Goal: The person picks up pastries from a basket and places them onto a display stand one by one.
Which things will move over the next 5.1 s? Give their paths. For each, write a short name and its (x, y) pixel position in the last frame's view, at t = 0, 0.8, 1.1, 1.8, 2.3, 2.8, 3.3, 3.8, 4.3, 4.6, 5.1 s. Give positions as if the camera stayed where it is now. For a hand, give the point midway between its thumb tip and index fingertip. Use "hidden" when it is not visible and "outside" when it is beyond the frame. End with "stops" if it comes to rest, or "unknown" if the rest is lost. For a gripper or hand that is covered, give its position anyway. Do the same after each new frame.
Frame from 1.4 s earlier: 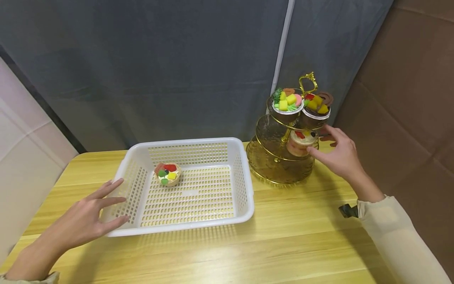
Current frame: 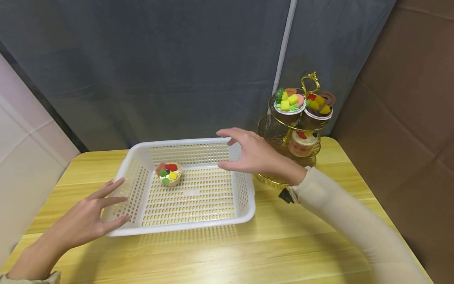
cream cake with red, green and yellow fruit: (169, 174) (169, 174) (169, 174) (169, 174) (169, 174) (169, 174) (168, 173) (166, 171) (176, 162) (189, 155) (218, 148)
right hand: (208, 149) (165, 156) (157, 163) (158, 169) (159, 172) (160, 172) (159, 174) (158, 173) (166, 165) (178, 157) (207, 147)

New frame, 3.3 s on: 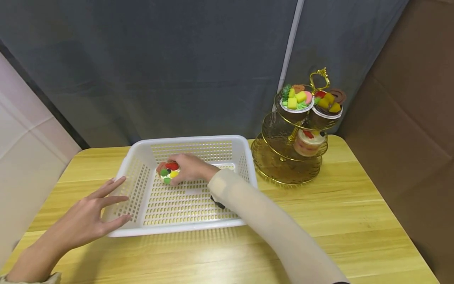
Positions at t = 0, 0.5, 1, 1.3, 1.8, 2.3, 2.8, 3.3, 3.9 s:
cream cake with red, green and yellow fruit: (170, 172) (167, 170) (178, 161) (191, 155) (222, 147) (245, 144) (266, 143) (275, 142) (282, 141)
right hand: (160, 172) (159, 171) (167, 163) (179, 155) (210, 146) (233, 142) (253, 140) (263, 140) (269, 140)

